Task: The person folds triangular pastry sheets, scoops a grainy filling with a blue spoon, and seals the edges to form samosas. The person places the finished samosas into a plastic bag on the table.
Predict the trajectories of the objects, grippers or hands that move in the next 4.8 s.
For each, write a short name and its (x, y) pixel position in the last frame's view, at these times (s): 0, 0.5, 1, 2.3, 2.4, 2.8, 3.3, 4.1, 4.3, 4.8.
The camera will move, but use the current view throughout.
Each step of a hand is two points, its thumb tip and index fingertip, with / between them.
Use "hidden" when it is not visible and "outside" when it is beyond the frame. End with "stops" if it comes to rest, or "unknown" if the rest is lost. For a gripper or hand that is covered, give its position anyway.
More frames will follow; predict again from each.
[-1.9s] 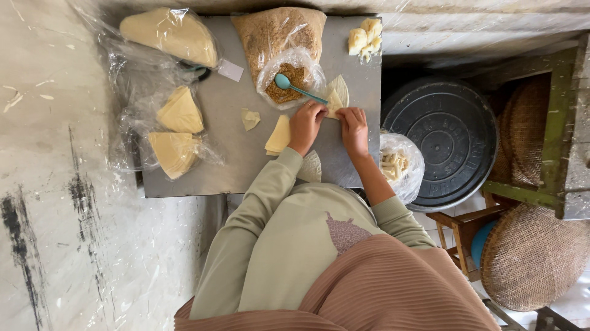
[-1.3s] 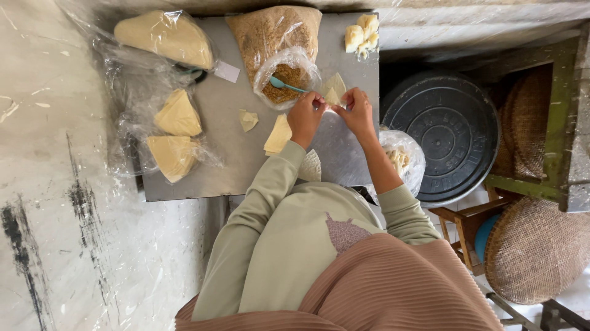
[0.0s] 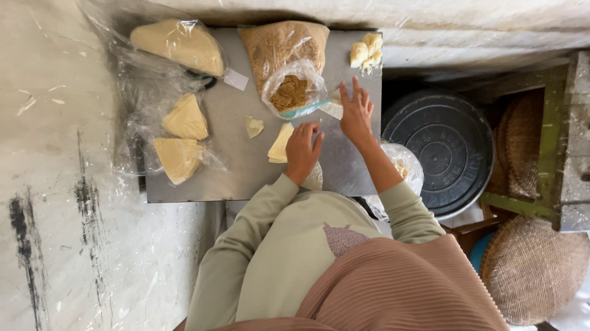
rolled filled pastry: (353, 111) (369, 107) hidden hidden hidden hidden hidden hidden hidden hidden
triangular pastry sheet: (314, 177) (314, 177) (314, 177) (342, 131) stops
small pastry scrap: (254, 127) (254, 127) (254, 127) (262, 119) (268, 121) (308, 122) (336, 139) stops
left hand: (322, 135)/(317, 128) (297, 147)/(294, 142) (291, 142)/(288, 140) (262, 128)/(258, 128) (268, 127)/(265, 127) (310, 129)/(308, 127) (333, 137)/(330, 130) (329, 142)/(324, 140) (330, 142)/(325, 140) (328, 139)/(322, 132)
right hand: (351, 116)/(343, 86) (373, 113)/(381, 105) (418, 172)/(420, 163) (350, 125)/(354, 119) (349, 127)/(353, 120) (354, 129)/(361, 122) (349, 139)/(341, 131) (369, 111)/(369, 98) (375, 93)/(372, 68) (365, 116)/(350, 109)

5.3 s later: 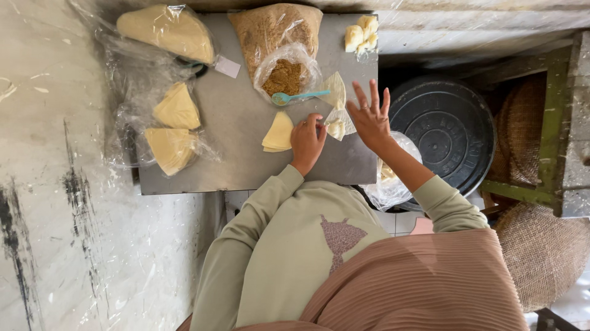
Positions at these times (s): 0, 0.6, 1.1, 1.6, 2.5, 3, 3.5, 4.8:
blue plastic spoon: (299, 96) (299, 96) (299, 96) (296, 93) (305, 86) (358, 115) (358, 137) (301, 89)
triangular pastry sheet: (339, 122) (341, 121) (341, 121) (333, 129) (353, 126) (346, 126) stops
left hand: (326, 127)/(320, 118) (327, 127)/(322, 119) (327, 126)/(322, 118) (329, 128)/(324, 120) (327, 130)/(325, 126) (333, 130)/(328, 120) (328, 125)/(328, 119) (338, 137)/(338, 125)
right hand: (356, 111)/(348, 101) (371, 111)/(340, 98) (354, 88)/(344, 77) (321, 89)/(329, 82) (321, 82)/(316, 82) (381, 116)/(372, 114) (365, 150)/(364, 144) (355, 132)/(362, 129)

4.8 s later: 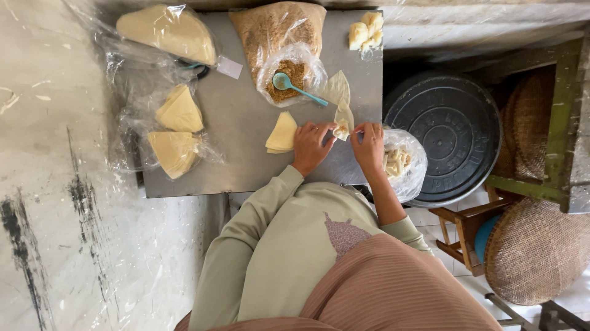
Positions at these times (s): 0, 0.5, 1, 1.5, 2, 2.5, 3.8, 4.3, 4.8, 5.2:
triangular pastry sheet: hidden hidden hidden hidden hidden hidden hidden hidden (284, 134) (306, 125)
left hand: (335, 138)/(335, 126) (336, 130)/(337, 127) (335, 128)/(332, 126) (338, 135)/(332, 126) (334, 121)/(333, 120) (333, 117)/(326, 115) (328, 117)/(329, 106) (264, 140)/(259, 128) (273, 145)/(264, 133) (279, 146)/(273, 138)
right hand: (353, 133)/(359, 130) (348, 140)/(347, 128) (342, 126)/(346, 122) (345, 130)/(347, 125) (347, 125)/(345, 121) (344, 116)/(346, 111) (415, 144)/(416, 140) (314, 145)/(311, 140) (285, 143)/(286, 140) (321, 122)/(319, 119)

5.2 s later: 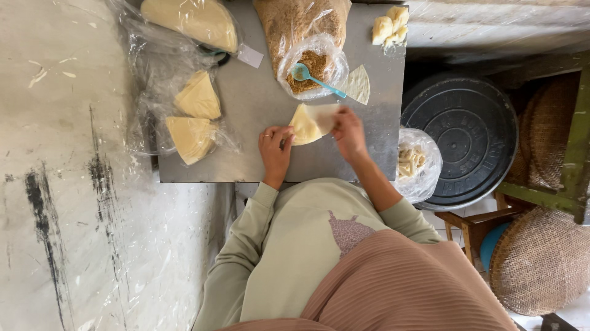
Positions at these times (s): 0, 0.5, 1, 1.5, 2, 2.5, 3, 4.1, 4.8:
triangular pastry sheet: (323, 117) (361, 95) (356, 105) stops
triangular pastry sheet: hidden hidden (300, 126) (319, 114) (350, 110) (350, 117) stops
left hand: (294, 136)/(290, 127) (290, 131)/(287, 128) (289, 138)/(285, 123) (287, 140)/(285, 126) (317, 125)/(318, 114) (339, 113)/(329, 108) stops
right hand: (338, 114)/(336, 111) (358, 111)/(354, 99) (312, 135)/(312, 128) (336, 114)/(334, 112) (354, 125)/(346, 116) (388, 78)/(383, 58) (399, 70)/(384, 52) (372, 106)/(351, 95) (369, 110)/(344, 95)

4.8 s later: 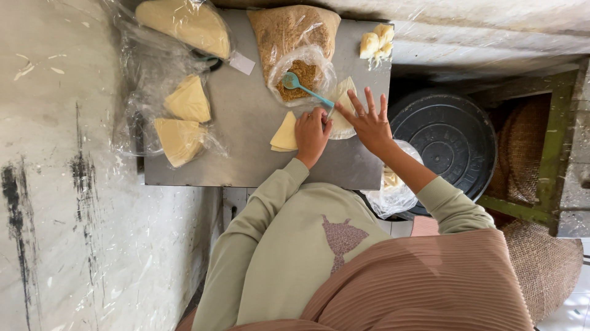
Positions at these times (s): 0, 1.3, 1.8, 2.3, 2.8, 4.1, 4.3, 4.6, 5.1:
blue plastic spoon: (307, 90) (307, 90) (309, 91) (312, 96) (360, 123) (316, 90) (304, 87) stops
left hand: (332, 121)/(325, 116) (333, 122)/(325, 119) (331, 122)/(324, 119) (331, 125)/(325, 118) (329, 125)/(326, 117) (329, 126)/(326, 118) (330, 125)/(327, 118) (334, 127)/(329, 118) (335, 128)/(336, 123)
right hand: (361, 119)/(336, 104) (348, 108)/(347, 96) (330, 103)/(327, 96) (332, 105)/(330, 100) (379, 134)/(379, 129) (342, 106)/(343, 100) (329, 98)/(338, 76) (354, 122)/(362, 117) (356, 125)/(356, 114)

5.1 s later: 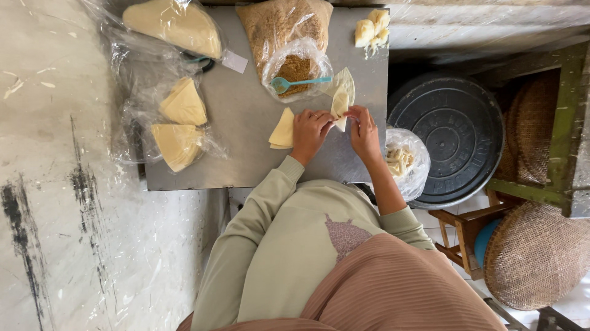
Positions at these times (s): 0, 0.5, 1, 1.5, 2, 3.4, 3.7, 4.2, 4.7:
triangular pastry sheet: (340, 114) (338, 113) (338, 114) (338, 112) (337, 109) (343, 112) (366, 124) hidden hidden
left hand: (332, 124)/(333, 119) (332, 114)/(328, 111) (331, 121)/(334, 115) (333, 111)/(327, 103) (336, 110)/(331, 107) (290, 133)/(283, 123) (281, 145)/(263, 132) (276, 146)/(271, 140) (276, 143)/(273, 141)
right hand: (353, 120)/(352, 108) (342, 112)/(346, 107) (345, 121)/(344, 114) (343, 111)/(346, 107) (341, 111)/(342, 107) (354, 125)/(350, 106) (376, 130)/(377, 122) (379, 135)/(379, 127) (299, 128)/(298, 125)

